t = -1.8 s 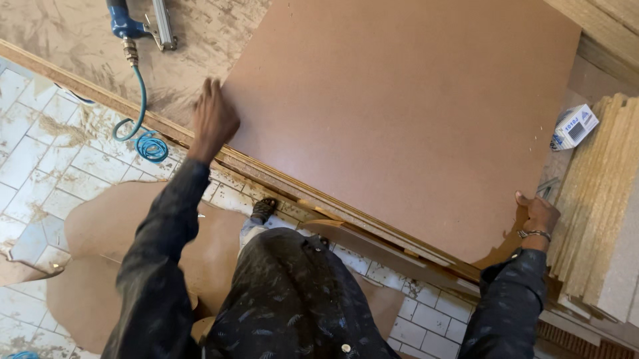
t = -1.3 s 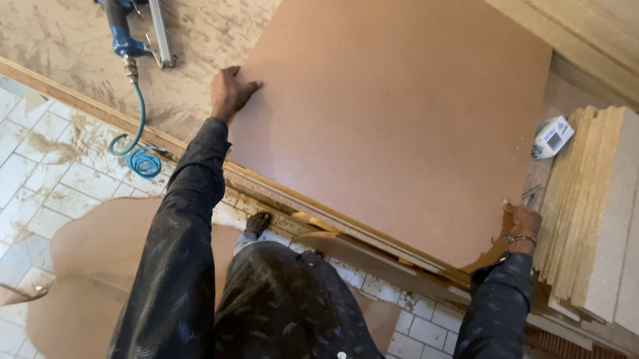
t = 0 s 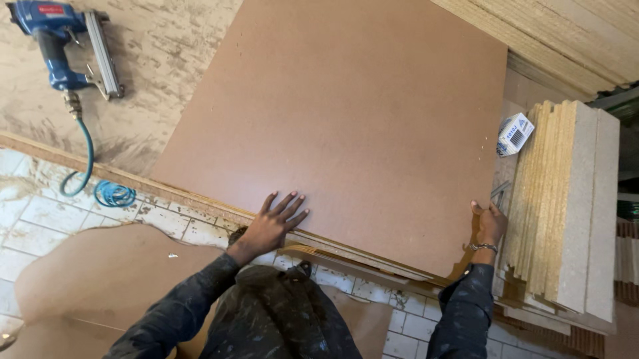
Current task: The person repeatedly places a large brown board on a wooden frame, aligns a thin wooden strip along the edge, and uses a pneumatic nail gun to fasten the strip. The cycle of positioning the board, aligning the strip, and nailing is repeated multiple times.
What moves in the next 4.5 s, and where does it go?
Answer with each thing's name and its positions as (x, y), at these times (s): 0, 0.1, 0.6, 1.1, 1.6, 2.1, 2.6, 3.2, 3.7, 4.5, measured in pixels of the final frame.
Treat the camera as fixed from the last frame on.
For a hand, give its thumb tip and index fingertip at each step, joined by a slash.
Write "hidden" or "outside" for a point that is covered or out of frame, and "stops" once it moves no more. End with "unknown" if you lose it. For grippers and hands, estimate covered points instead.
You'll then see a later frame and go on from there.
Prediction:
large brown board: (349, 120) (350, 115) (357, 121) (357, 121) (357, 121) (357, 121) (357, 121) (357, 121) (350, 138) (370, 177)
thin chipboard strip: (604, 214) (604, 214) (604, 214) (602, 209) (611, 200) (554, 122) (322, 188) (307, 274) (313, 261) (300, 246)
left hand: (282, 224)/(307, 207) (282, 228)/(306, 211) (283, 229)/(303, 213) (277, 223)/(299, 210) (277, 214)/(294, 205) (298, 209)/(305, 196) (304, 204)/(313, 161) (275, 253)/(290, 231) (265, 214)/(275, 214) (186, 212)/(183, 202)
right hand: (470, 195)/(482, 188) (469, 195)/(481, 190) (478, 208)/(496, 202) (575, 255)/(607, 272) (596, 248)/(616, 269) (570, 213)/(589, 222) (393, 231)/(395, 228) (343, 298)/(341, 292) (357, 287)/(360, 281) (412, 307)/(419, 308)

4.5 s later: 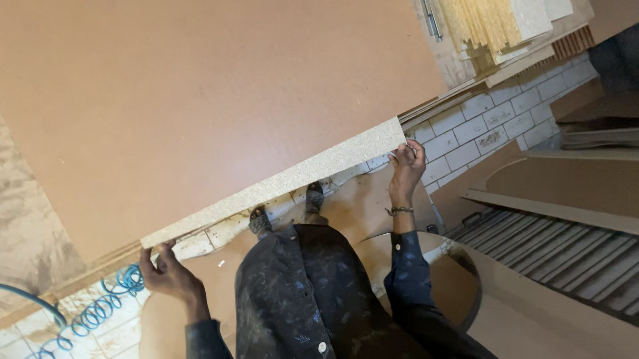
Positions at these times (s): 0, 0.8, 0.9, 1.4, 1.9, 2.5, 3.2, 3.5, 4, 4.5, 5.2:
thin chipboard strip: (275, 185) (276, 178) (280, 173) (280, 171) (283, 170) (278, 165) (277, 170) (268, 175) (272, 170) (289, 167) (301, 149)
left hand: (161, 246)/(151, 242) (155, 236)/(144, 239) (153, 234)/(145, 236) (152, 233)/(146, 234) (155, 227)/(147, 228) (146, 218)/(139, 218) (139, 227)/(136, 228) (137, 230)/(134, 237) (141, 225)/(139, 228) (167, 223)/(163, 226) (194, 194)/(189, 203)
right hand: (404, 146)/(410, 142) (395, 113)/(398, 113) (396, 113)/(399, 113) (395, 110)/(398, 111) (395, 108)/(399, 109) (388, 102)/(394, 105) (390, 110)/(396, 110) (389, 116)/(389, 118) (387, 114)/(391, 115) (406, 109)/(408, 113) (428, 94)/(430, 87)

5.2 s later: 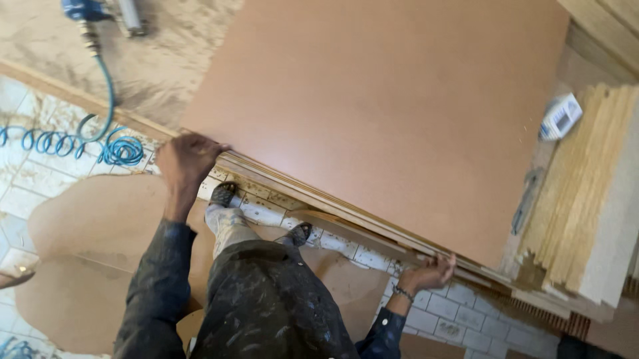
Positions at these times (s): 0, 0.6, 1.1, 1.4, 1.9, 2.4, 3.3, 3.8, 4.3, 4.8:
blue pneumatic nail gun: (98, 10) outside (235, 91) (360, 240) (449, 282) (421, 239) (381, 225) (405, 246) (371, 225) (367, 223)
left hand: (225, 145)/(213, 146) (122, 5)/(115, 16) (220, 149)/(208, 131) (296, 248)/(315, 225) (267, 188)/(285, 169) (262, 175)/(274, 148) (247, 173)/(245, 134) stops
right hand: (447, 259)/(453, 255) (337, 202)/(343, 196) (205, 168)/(260, 145) (332, 236)/(346, 231) (481, 291)/(434, 280) (449, 236)/(411, 233) (404, 231)/(379, 254) (433, 247)/(398, 255) (396, 219)/(364, 236) (384, 217)/(362, 236)

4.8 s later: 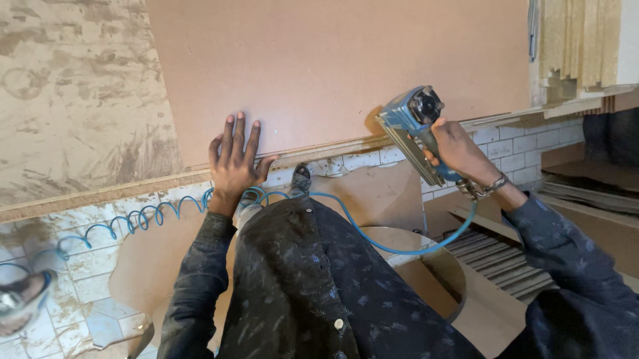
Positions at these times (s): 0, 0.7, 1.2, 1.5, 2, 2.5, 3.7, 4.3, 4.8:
large brown board: (339, 45) (339, 45) (339, 45) (339, 45) (339, 45) outside (350, 16) stops
blue pneumatic nail gun: (417, 128) (401, 95) (207, 23) (37, 1) (44, 32) stops
left hand: (276, 152)/(255, 121) (279, 147)/(258, 114) (267, 136)/(269, 127) (171, 149)/(170, 137) (205, 108)/(154, 89) (190, 82)/(163, 74) (323, 132)/(339, 100) (337, 137)/(342, 109) (329, 136)/(344, 111)
right hand: (433, 114)/(414, 142) (413, 83)/(408, 110) (225, 39)/(217, 31) (40, 18)/outside (433, 38)/(450, 22) (486, 36)/(493, 35) (498, 101)/(512, 98) (496, 97)/(504, 91) (492, 99)/(500, 96)

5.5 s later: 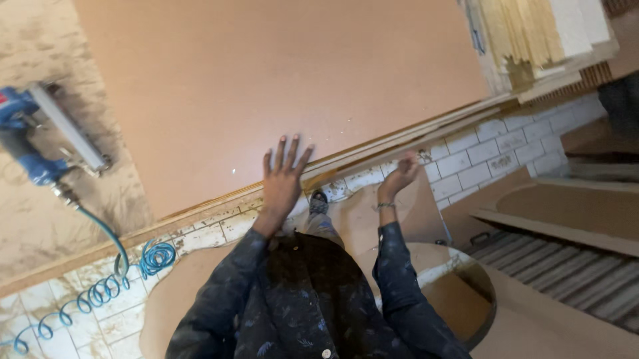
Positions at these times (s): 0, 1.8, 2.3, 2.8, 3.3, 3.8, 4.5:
large brown board: hidden (355, 153) outside outside (303, 38) (273, 16) outside
left hand: (288, 171)/(310, 144) (217, 234)/(175, 207) unknown
right hand: (413, 147)/(413, 144) (525, 6)/(542, 28) outside outside (561, 17)/(526, 5) (453, 63)/(468, 49) (421, 36)/(461, 8)

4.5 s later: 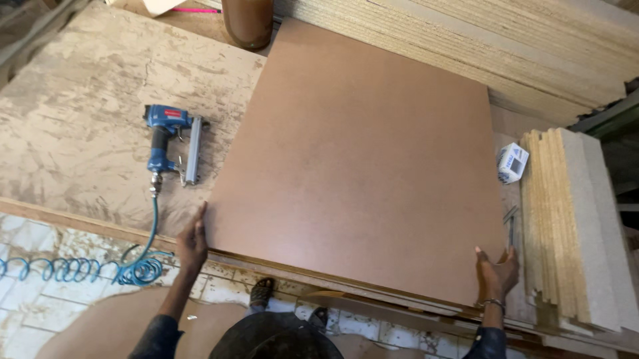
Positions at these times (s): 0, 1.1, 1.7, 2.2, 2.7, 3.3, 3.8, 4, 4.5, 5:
large brown board: (364, 160) (371, 165) (363, 171) (361, 164) (364, 163) (354, 157) (354, 157) (354, 157) (360, 177) (359, 173)
thin chipboard strip with purple marks: (591, 224) (591, 224) (591, 224) (591, 224) (591, 224) (590, 221) (608, 208) outside outside (397, 335)
left hand: (201, 220)/(203, 204) (181, 220)/(195, 219) (326, 280)/(327, 252) (257, 170)/(228, 149) (257, 168)/(233, 144) (295, 277)/(301, 252) (299, 269)/(310, 249) (305, 271)/(314, 249) (311, 274)/(320, 249) (313, 276)/(322, 263)
right hand: (474, 246)/(517, 245) (480, 247)/(506, 246) (485, 247)/(508, 248) (482, 206)/(490, 208) (481, 204)/(498, 202) (573, 248)/(617, 243) (599, 259)/(610, 244) outside/(622, 272) outside (417, 356)/(420, 346)

